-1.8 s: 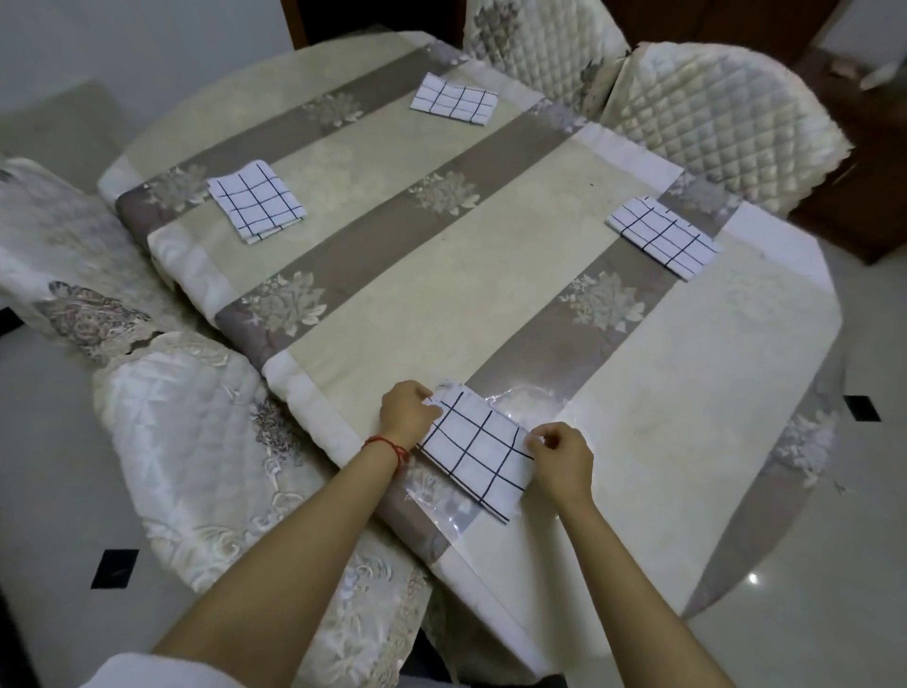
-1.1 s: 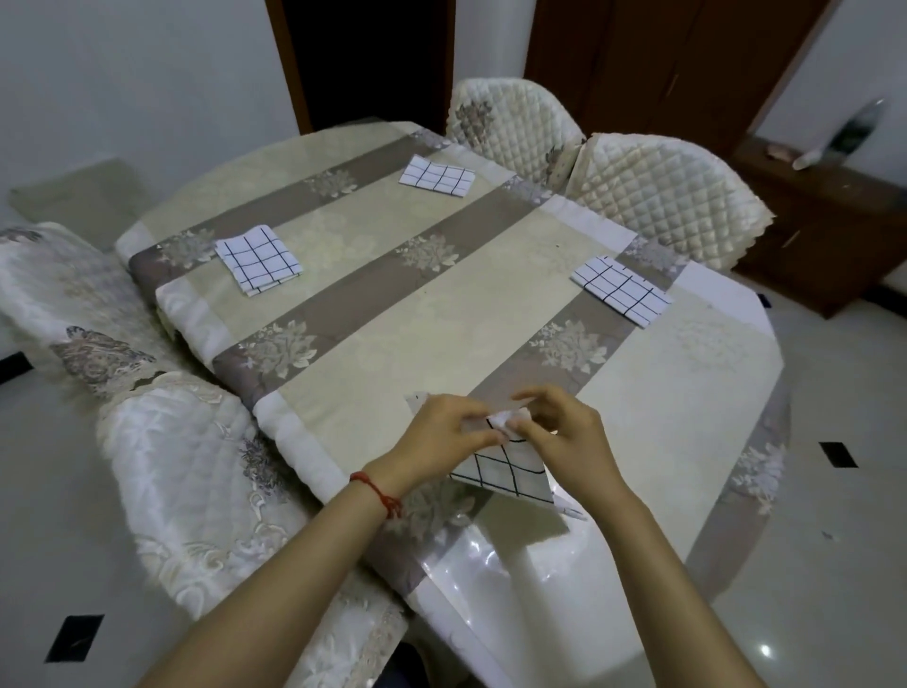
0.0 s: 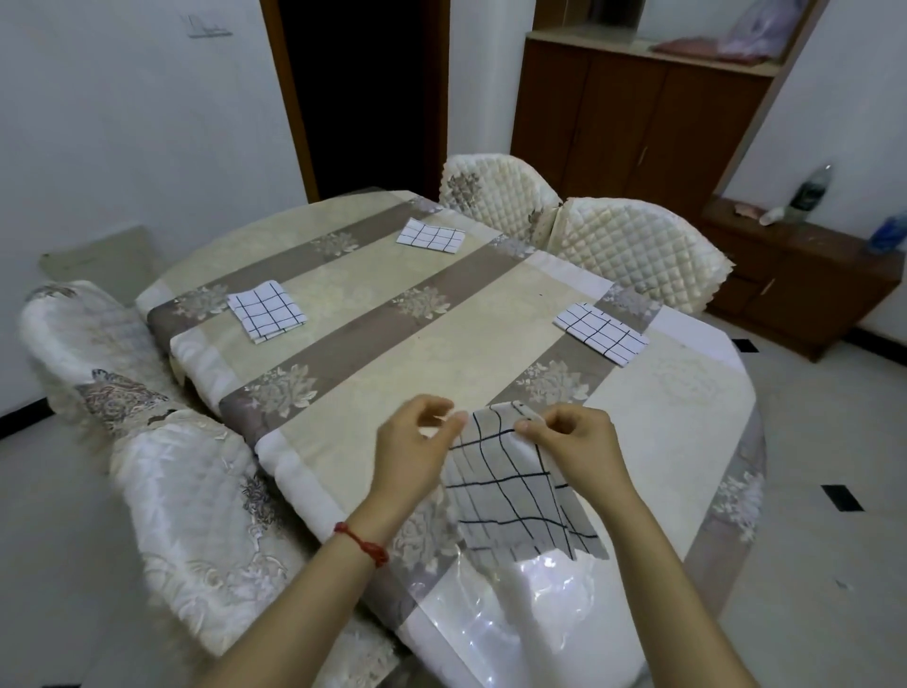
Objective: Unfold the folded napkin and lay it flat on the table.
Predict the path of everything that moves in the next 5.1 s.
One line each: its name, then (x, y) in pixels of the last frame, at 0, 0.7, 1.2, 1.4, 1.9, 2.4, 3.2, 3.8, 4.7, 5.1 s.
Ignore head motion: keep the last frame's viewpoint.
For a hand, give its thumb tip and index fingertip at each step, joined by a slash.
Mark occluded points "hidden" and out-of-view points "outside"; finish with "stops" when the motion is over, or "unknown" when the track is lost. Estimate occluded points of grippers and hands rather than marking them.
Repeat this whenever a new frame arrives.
white checked napkin: (513, 485) (524, 501) (482, 495) (466, 508) (485, 451) (498, 524) (503, 462) (470, 338) (463, 414) (456, 425)
left hand: (463, 410)/(455, 403) (480, 414)/(481, 424) (494, 447)/(488, 399) (508, 422)/(491, 444) (426, 375)/(395, 348) (511, 389)/(519, 402) (495, 349)/(491, 364) (407, 239)/(400, 244) (338, 378)/(349, 373) (337, 381)/(339, 385)
right hand: (515, 420)/(536, 442) (519, 449)/(521, 460) (520, 421)/(521, 425) (522, 430)/(521, 428) (572, 419)/(581, 436) (489, 410)/(487, 399) (493, 368)/(492, 355) (604, 295)/(613, 310) (555, 566)/(547, 519) (549, 558)/(537, 550)

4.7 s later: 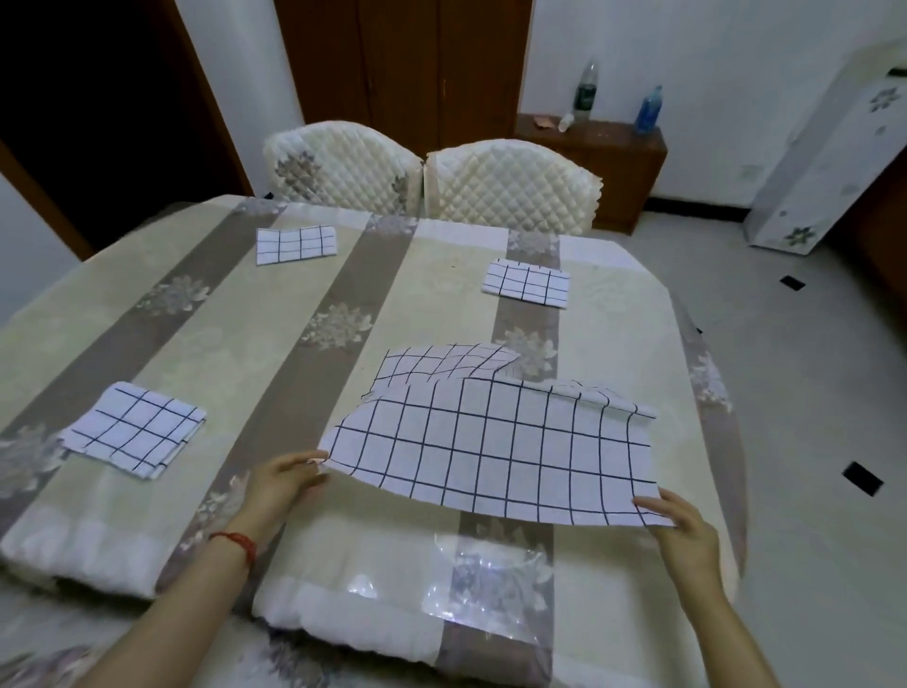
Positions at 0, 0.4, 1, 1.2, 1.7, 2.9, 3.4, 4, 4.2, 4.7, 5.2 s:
white checked napkin: (493, 437) (485, 449) (484, 467) stops
left hand: (319, 470)/(328, 455) (315, 472)/(320, 475) (319, 511)/(310, 498) (315, 526)/(306, 513) (321, 500)/(309, 496) (362, 360)/(361, 351) (489, 462)/(485, 448) (497, 465)/(482, 431) (497, 465)/(482, 432) (511, 436)/(491, 400) (489, 454)/(473, 416)
right hand: (653, 531)/(633, 496) (639, 525)/(625, 525) (643, 562)/(635, 550) (642, 571)/(636, 561) (603, 535)/(616, 519) (499, 475)/(508, 446) (499, 473)/(508, 448) (574, 432)/(595, 415) (505, 472)/(513, 444) (552, 487)/(568, 462) (551, 488)/(568, 459)

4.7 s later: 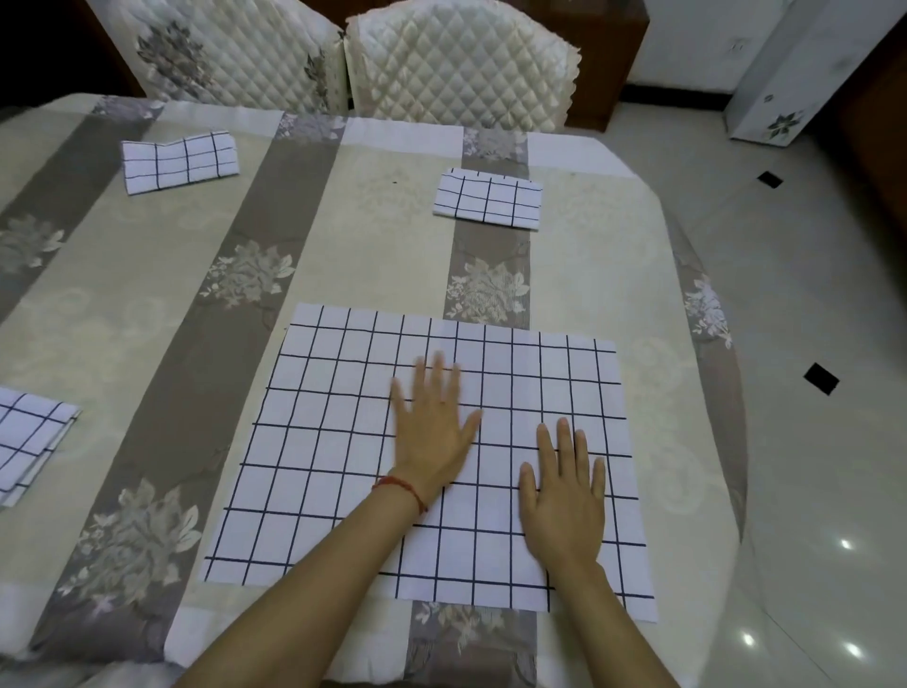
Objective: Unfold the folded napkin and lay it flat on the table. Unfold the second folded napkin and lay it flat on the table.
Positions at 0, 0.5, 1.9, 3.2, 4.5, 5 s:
white checked napkin: (28, 443) (28, 443) (35, 431) outside outside outside
left hand: (478, 406)/(451, 360) (452, 432)/(430, 382) outside outside outside outside
right hand: (530, 461)/(547, 425) (528, 463)/(547, 423) (91, 447)/(113, 423) outside outside outside

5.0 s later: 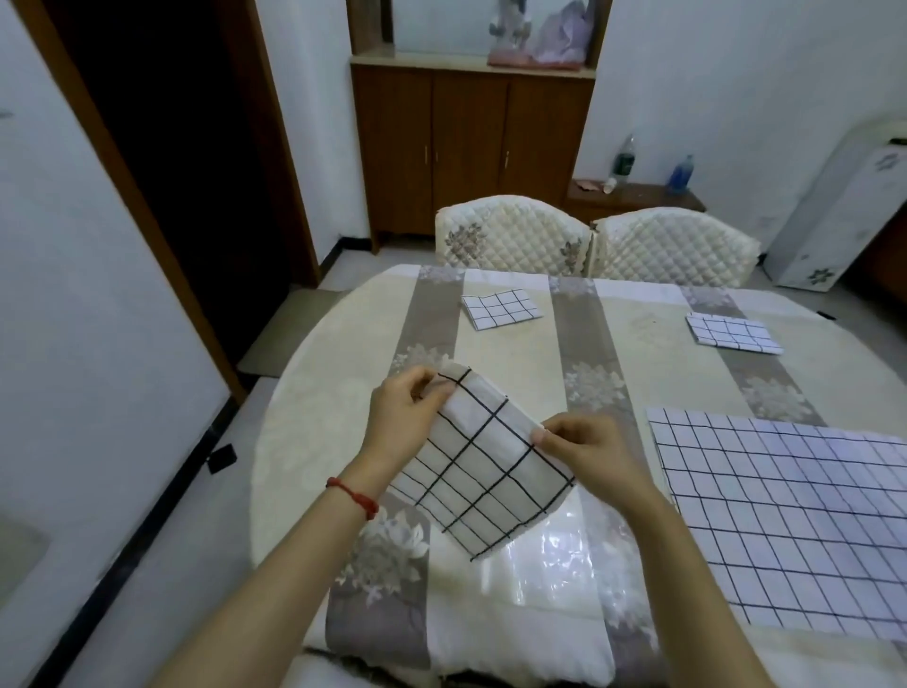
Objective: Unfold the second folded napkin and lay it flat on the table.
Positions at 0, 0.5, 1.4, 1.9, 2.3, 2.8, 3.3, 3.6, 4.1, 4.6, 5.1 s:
white checked napkin: (479, 462) (506, 466) (523, 482) (523, 438) (535, 491) (528, 505) (532, 498) (524, 433) (512, 323) (512, 358) (498, 447)
left hand: (453, 380)/(448, 383) (491, 414)/(487, 434) (528, 407)/(518, 411) (466, 345)/(458, 340) (541, 382)/(527, 400) (519, 388)/(531, 405) (504, 381)/(501, 398) (436, 357)/(438, 362) (379, 206)/(374, 212) (339, 330)/(343, 324) (346, 513)/(352, 505)
right hand: (526, 428)/(531, 446) (476, 438)/(512, 447) (547, 418)/(551, 409) (618, 423)/(622, 436) (554, 400)/(571, 419) (521, 430)/(533, 412) (563, 390)/(552, 411) (588, 339)/(586, 352) (665, 210)/(658, 219) (702, 379)/(703, 373) (655, 536)/(644, 528)

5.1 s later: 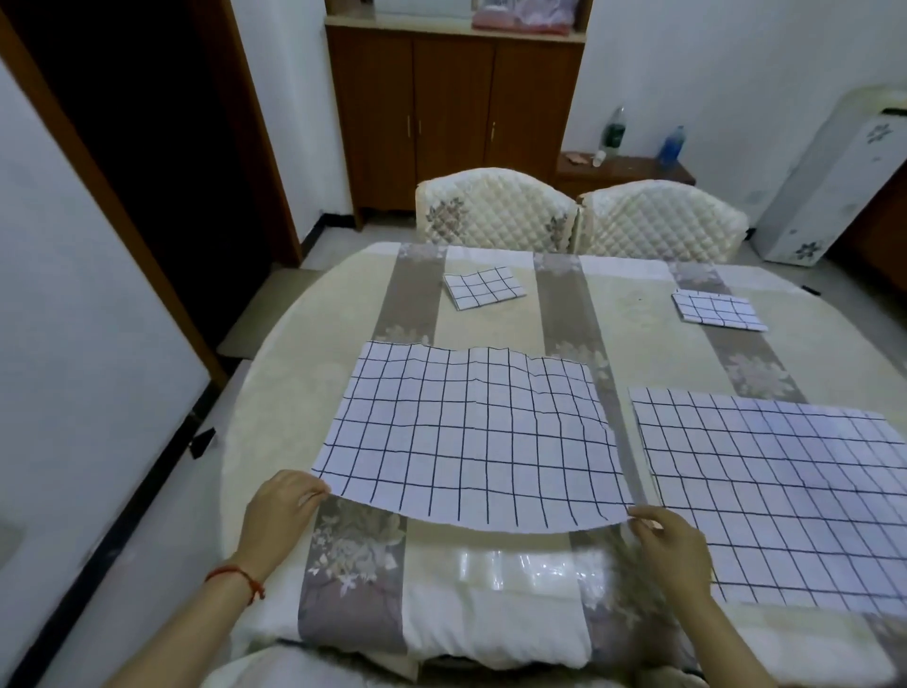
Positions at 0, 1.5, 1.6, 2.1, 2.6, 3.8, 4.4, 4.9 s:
white checked napkin: (475, 433) (468, 466) stops
left hand: (319, 503)/(324, 495) (450, 449)/(426, 421) (460, 443)/(439, 419) (486, 416)/(469, 388) (479, 421)/(466, 390) (424, 465)/(396, 437) (307, 485)/(292, 458) outside
right hand: (633, 520)/(622, 512) (528, 459)/(540, 432) (521, 447)/(532, 425) (504, 417)/(515, 392) (470, 403)/(468, 383) (556, 453)/(568, 428) (461, 453)/(474, 439) (152, 561)/(158, 530)

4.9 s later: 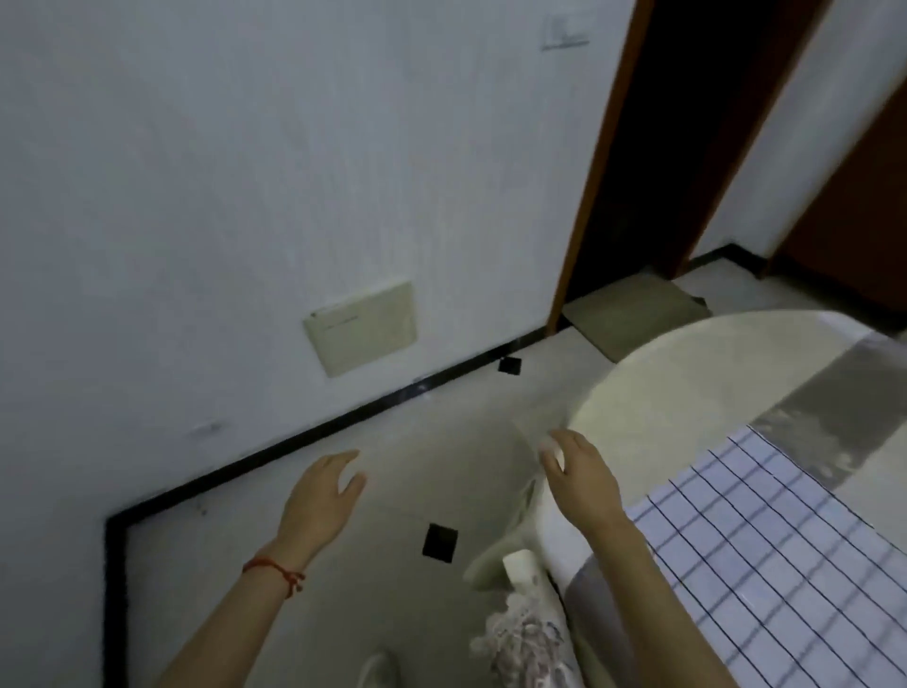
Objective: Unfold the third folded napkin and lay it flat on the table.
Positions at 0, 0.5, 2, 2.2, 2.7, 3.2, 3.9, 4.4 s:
left hand: (364, 469)/(355, 447) (184, 520)/(183, 517) (501, 250)/(496, 249) (543, 240)/(540, 239) (603, 234)/(602, 234) (740, 230)/(736, 225) outside outside
right hand: (543, 444)/(548, 425) (384, 437)/(395, 427) (561, 314)/(551, 306) (588, 318)/(578, 320) (700, 279)/(698, 292) (754, 285)/(747, 296) outside outside

